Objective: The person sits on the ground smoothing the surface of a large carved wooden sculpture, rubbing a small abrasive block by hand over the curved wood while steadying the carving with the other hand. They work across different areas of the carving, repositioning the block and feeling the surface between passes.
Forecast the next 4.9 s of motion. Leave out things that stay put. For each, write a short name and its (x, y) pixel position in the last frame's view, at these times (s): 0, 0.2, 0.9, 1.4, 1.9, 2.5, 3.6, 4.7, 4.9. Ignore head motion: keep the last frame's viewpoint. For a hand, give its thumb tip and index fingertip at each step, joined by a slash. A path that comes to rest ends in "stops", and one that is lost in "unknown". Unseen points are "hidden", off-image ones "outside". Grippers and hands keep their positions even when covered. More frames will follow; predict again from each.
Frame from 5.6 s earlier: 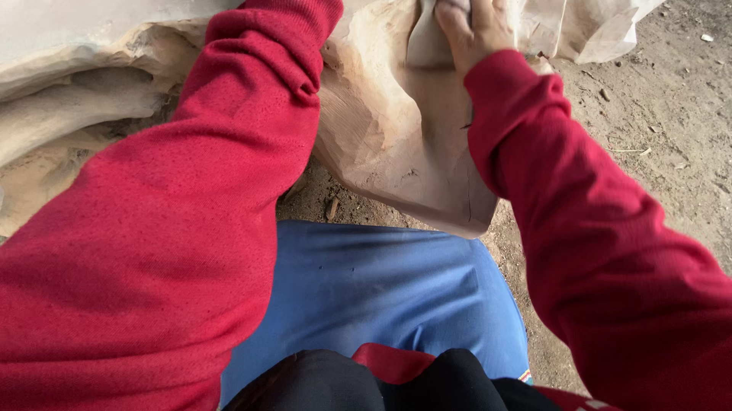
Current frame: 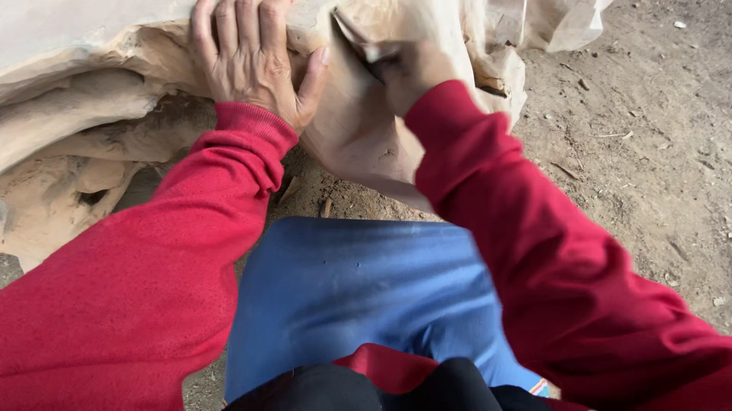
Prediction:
folded gray sandpaper pad: (357, 38) (379, 5) (369, 48) hidden hidden (413, 32) (433, 12) (442, 7) (427, 27)
left hand: (323, 53)/outside (318, 51)/outside (314, 60)/outside (312, 62)/(268, 7) (317, 61)/(275, 12) (312, 60)/outside (311, 59)/(273, 14) (317, 59)/(275, 10) (310, 57)/outside
right hand: (379, 34)/(366, 13) outside (386, 30)/(368, 17) (396, 46)/(384, 31) unknown

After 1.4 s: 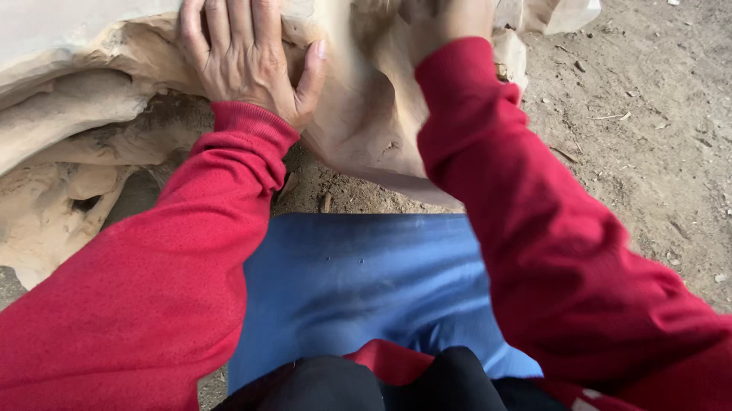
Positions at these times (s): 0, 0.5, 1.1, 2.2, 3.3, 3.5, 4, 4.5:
folded gray sandpaper pad: hidden hidden (411, 13) outside outside (425, 8) outside (413, 19)

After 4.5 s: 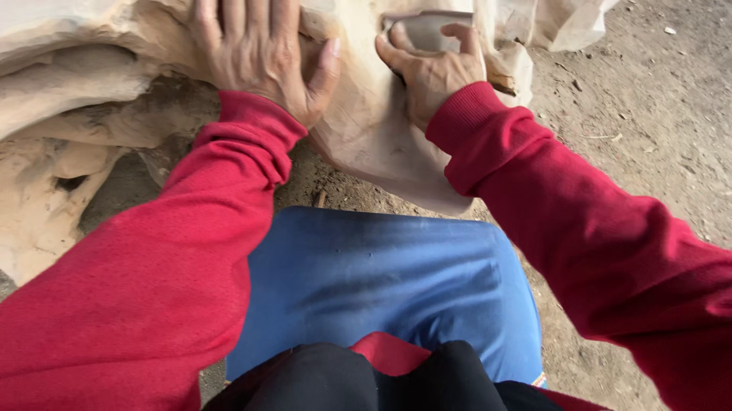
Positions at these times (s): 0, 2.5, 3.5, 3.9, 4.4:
folded gray sandpaper pad: (428, 30) (383, 45) (382, 39) (382, 26) (404, 24)
right hand: (415, 51)/(374, 6) (384, 63)/(385, 59) (403, 35)/(386, 27) (392, 37)/(378, 37) (389, 41)/(380, 57)

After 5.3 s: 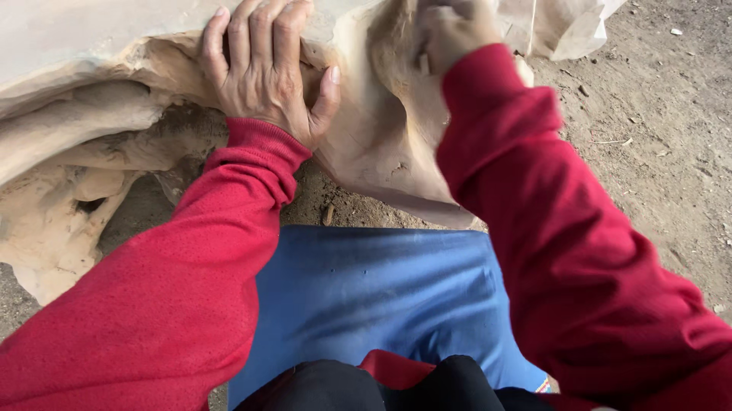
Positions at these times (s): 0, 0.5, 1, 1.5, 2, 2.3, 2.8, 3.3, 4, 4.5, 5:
folded gray sandpaper pad: (390, 28) (384, 19) (376, 53) (418, 16) (401, 6) (418, 20) (392, 13) (363, 43) (368, 18) (358, 46) hidden
right hand: (402, 14)/(390, 28) (393, 39)/(377, 43) (393, 55)/(381, 46) (410, 38)/(397, 57) (409, 28)/(390, 39) (406, 37)/(390, 46) (394, 17)/(380, 19) (382, 46)/(367, 24) (383, 33)/(372, 7) (384, 62)/(368, 41) (405, 23)/(387, 32)

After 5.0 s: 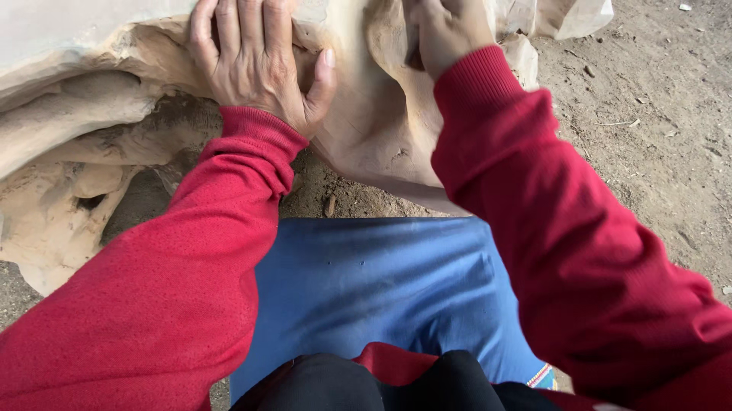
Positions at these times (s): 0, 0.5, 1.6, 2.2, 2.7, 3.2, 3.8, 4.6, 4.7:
folded gray sandpaper pad: hidden hidden (359, 21) (369, 63) (359, 48) (353, 39) (361, 47) (345, 42) (354, 43)
left hand: (319, 56)/outside (320, 56)/outside (320, 55)/outside (318, 55)/(279, 4) (307, 50)/(278, 11) unknown
right hand: (400, 6)/(382, 15) (378, 24)/(370, 24) (376, 50)/(364, 39) (385, 86)/(367, 51) (374, 79)/(361, 50) (370, 70)/(362, 43) (375, 82)/(362, 53) (368, 80)/(357, 46) (369, 92)/(356, 57)

